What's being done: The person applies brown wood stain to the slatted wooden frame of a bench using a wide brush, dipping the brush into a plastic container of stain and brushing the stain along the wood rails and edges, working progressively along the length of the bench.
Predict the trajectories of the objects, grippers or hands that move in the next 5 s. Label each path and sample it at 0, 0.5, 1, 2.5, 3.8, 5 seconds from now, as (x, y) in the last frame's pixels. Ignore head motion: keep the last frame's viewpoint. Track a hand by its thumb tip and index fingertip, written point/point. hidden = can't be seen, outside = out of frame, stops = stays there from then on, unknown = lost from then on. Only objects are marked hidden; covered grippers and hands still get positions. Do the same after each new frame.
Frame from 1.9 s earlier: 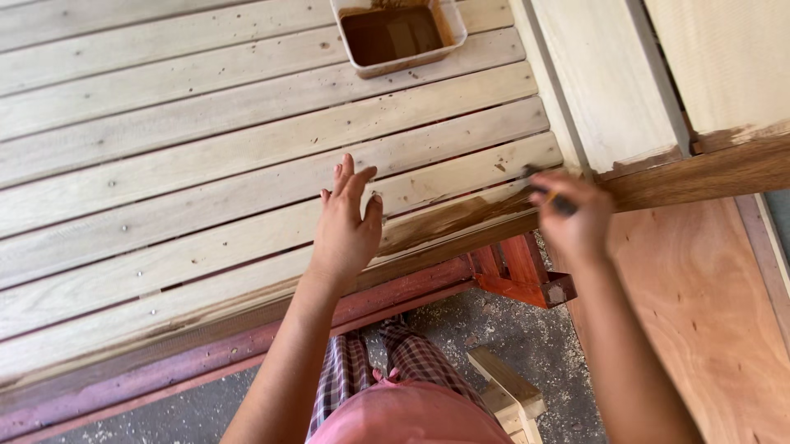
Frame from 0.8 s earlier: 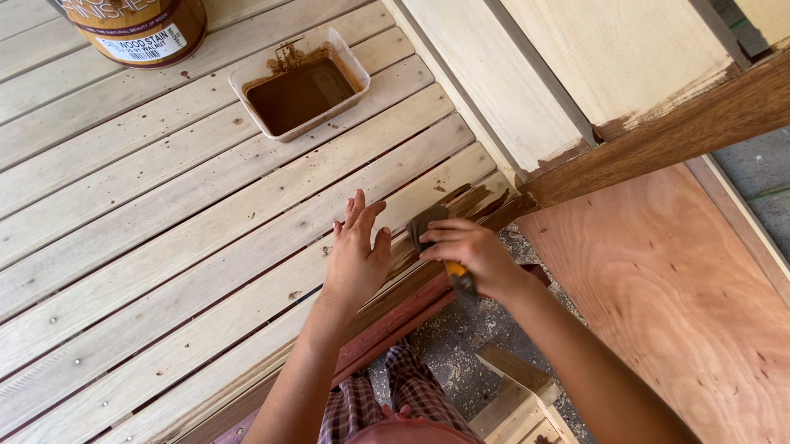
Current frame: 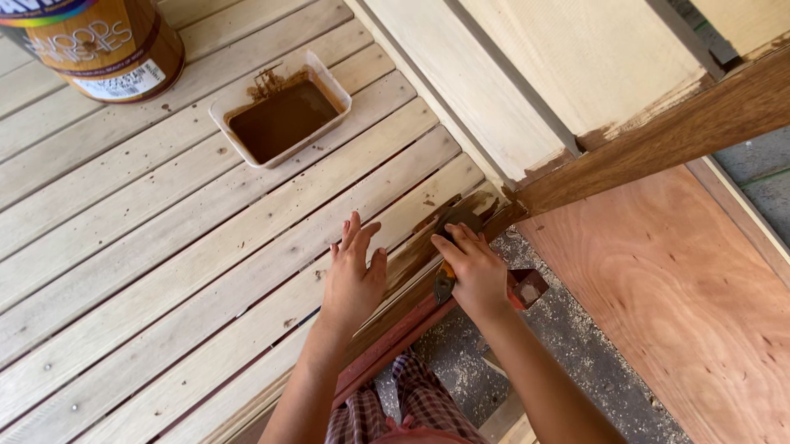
cloth-wrapped brush with yellow and black handle: (453, 253) (470, 214) (473, 208) (465, 208) (483, 198) (432, 232)
left hand: (379, 249)/(375, 224) (411, 233)/(408, 206) (287, 161)/(253, 133) (482, 201)/(471, 186) (494, 207)/(503, 176) (447, 236)/(450, 210)
right hand: (464, 244)/(443, 229) (464, 220)/(462, 191) (456, 219)/(460, 190) (538, 229)/(540, 221) (538, 225)/(538, 218) (503, 214)/(504, 204)

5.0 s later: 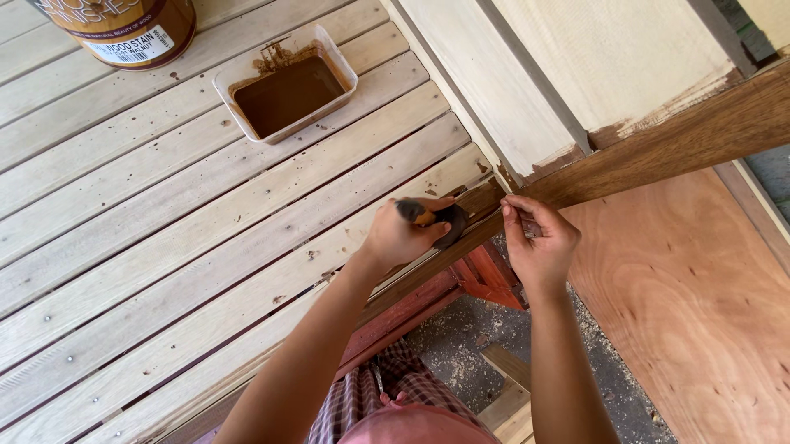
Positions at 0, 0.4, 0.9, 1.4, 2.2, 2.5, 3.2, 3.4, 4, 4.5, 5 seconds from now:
cloth-wrapped brush with yellow and black handle: (432, 220) (406, 233) (289, 265) (362, 218) (354, 98) (317, 127) (369, 206) (360, 237) (382, 225) (438, 190) (345, 226)
clear plastic container of stain: (286, 89) (286, 89) (286, 89) (286, 89) (297, 109) (304, 139) (306, 169) stops
left hand: (447, 226)/(453, 199) (417, 247)/(426, 217) (307, 268)/(306, 248) (311, 198)/(316, 211) (262, 162)/(246, 141) (263, 192)/(251, 169) (240, 252)/(226, 237) (235, 278)/(224, 264) (255, 267)/(249, 254) (235, 264)/(236, 252) (225, 276)/(224, 263)
right hand: (508, 207)/(510, 197) (474, 203)/(475, 192) (338, 248)/(320, 233) (339, 228)/(345, 211) (334, 102)/(336, 74) (302, 142)/(294, 120) (365, 224)/(350, 212) (355, 255)/(341, 243) (381, 243)/(367, 234) (434, 213)/(418, 202) (345, 247)/(325, 237)

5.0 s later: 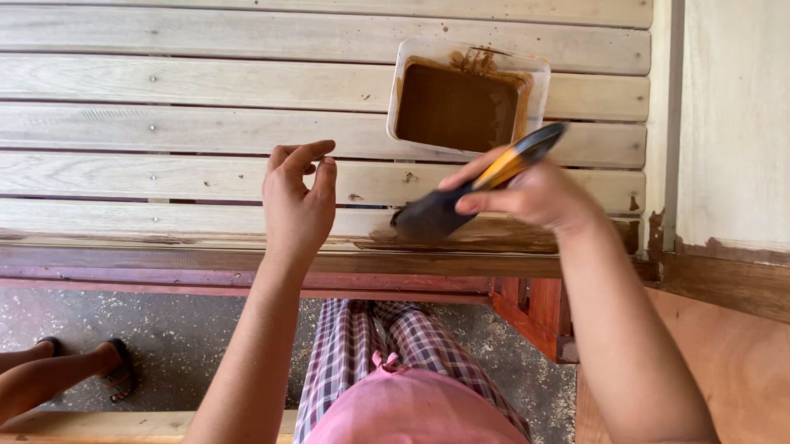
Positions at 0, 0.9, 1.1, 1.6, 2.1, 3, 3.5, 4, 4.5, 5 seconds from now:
cloth-wrapped brush with yellow and black handle: (475, 187) (561, 176) (584, 217) (572, 226) (529, 209) (442, 219) (441, 205) (442, 187) (449, 193) (586, 206)
left hand: (326, 159)/(330, 146) (351, 159)/(354, 144) (371, 163)/(374, 146) (419, 170)/(423, 154) (366, 145)/(372, 130) (354, 156)/(362, 143) (338, 167)/(346, 150) (306, 174)/(314, 157) (289, 178)/(297, 161) (396, 179)/(407, 164)
right hand: (461, 209)/(447, 185) (543, 197)/(536, 177) (566, 234)/(559, 212) (555, 243)/(550, 221) (509, 221)/(508, 207) (427, 236)/(423, 213) (428, 223)/(425, 199) (430, 203)/(428, 181) (438, 209)/(435, 188) (559, 216)/(563, 196)

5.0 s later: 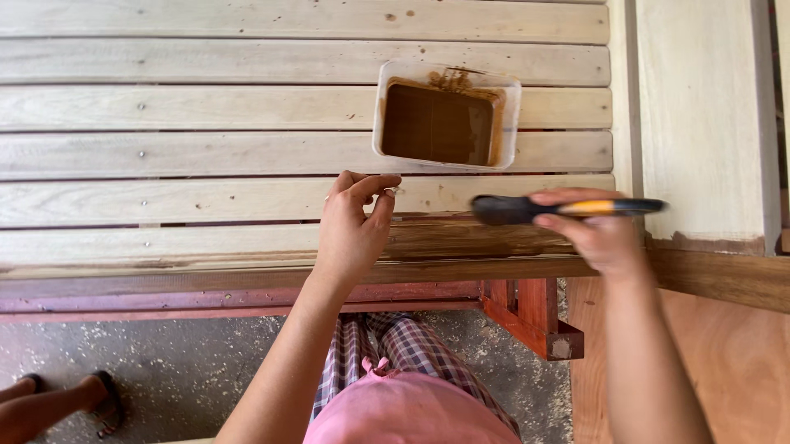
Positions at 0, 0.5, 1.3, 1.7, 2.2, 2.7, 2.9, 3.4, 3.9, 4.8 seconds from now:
cloth-wrapped brush with yellow and black handle: (558, 208) (581, 235) (539, 277) (537, 283) (561, 267) (586, 284) (617, 261) (595, 242) (541, 241) (470, 145)
clear plastic container of stain: (446, 118) (446, 118) (446, 118) (446, 118) (446, 118) (446, 118) (446, 118) (446, 118) (446, 118) (472, 144)
left hand: (386, 193)/(395, 179) (422, 176)/(430, 167) (470, 187)/(484, 179) (490, 208)/(504, 203) (489, 222)/(503, 218) (494, 227)/(509, 222) (500, 223)/(516, 217) (497, 213)/(512, 208) (428, 159)/(440, 148) (420, 157)/(419, 118)
right hand: (535, 218)/(537, 201) (556, 239)/(555, 226) (516, 272)/(524, 260) (524, 272)/(533, 261) (566, 263)/(570, 242) (566, 278)/(574, 260) (589, 269)/(589, 246) (572, 262)/(561, 241) (528, 263)/(514, 249) (476, 156)/(480, 165)

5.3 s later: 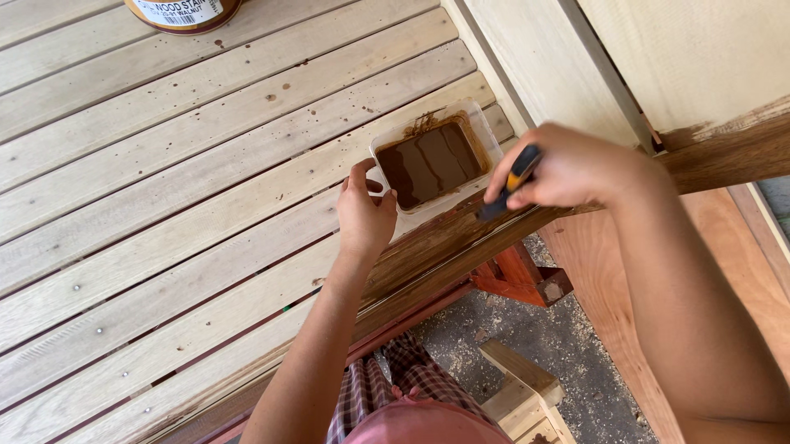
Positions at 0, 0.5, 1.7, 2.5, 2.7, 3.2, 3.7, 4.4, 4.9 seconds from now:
cloth-wrapped brush with yellow and black handle: (510, 185) (472, 221) (501, 192) (510, 176) (490, 197) (496, 131) (507, 120) (494, 200) (496, 195)
clear plastic container of stain: (434, 158) (444, 144) (446, 134) stops
left hand: (391, 194)/(373, 165) (403, 185)/(375, 155) (370, 167)/(341, 142) (365, 182)/(344, 157) (369, 180)/(349, 156) (366, 162)/(346, 138) (360, 172)/(340, 148) (349, 182)/(330, 157) (351, 177)/(333, 151)
right hand: (502, 212)/(487, 203) (490, 232)/(479, 232) (504, 210)/(496, 207) (520, 193)/(510, 195) (503, 210)/(503, 207) (478, 162)/(467, 153) (500, 149)/(489, 138) (527, 187)/(525, 195) (527, 195)/(522, 200)

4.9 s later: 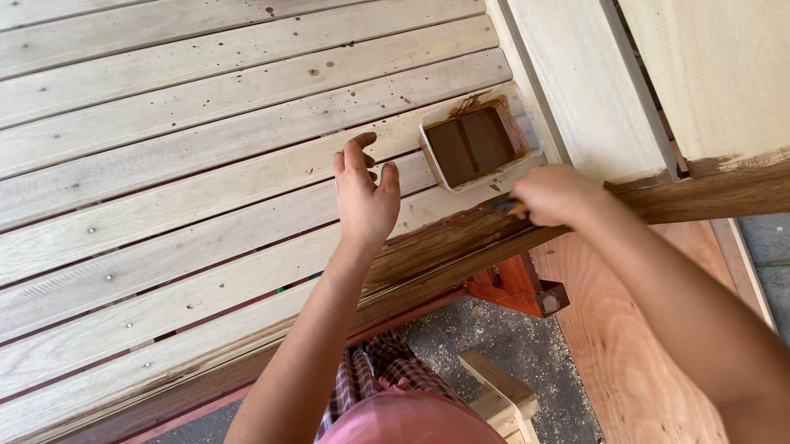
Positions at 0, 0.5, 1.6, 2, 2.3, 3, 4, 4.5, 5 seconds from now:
cloth-wrapped brush with yellow and black handle: (515, 207) (524, 209) (440, 228) (576, 191) (516, 213) (491, 227) (247, 284) (436, 200) (245, 269)
clear plastic container of stain: (479, 139) (479, 139) (479, 139) (479, 139) (482, 142) (430, 146) (236, 199) (228, 196) (228, 196)
left hand: (387, 168)/(373, 140) (387, 162)/(372, 134) (379, 159)/(366, 136) (431, 167)/(407, 158) (440, 166)/(430, 172) (384, 176)/(376, 179) (179, 226)/(175, 230) (156, 234)/(155, 240) (146, 300)/(139, 302)
right hand: (545, 211)/(539, 215) (540, 215)/(539, 216) (431, 231)/(434, 221) (553, 187)/(558, 181) (498, 215)/(501, 204) (495, 230)/(495, 215) (226, 291)/(230, 280) (423, 202)/(429, 194) (234, 282)/(229, 266)

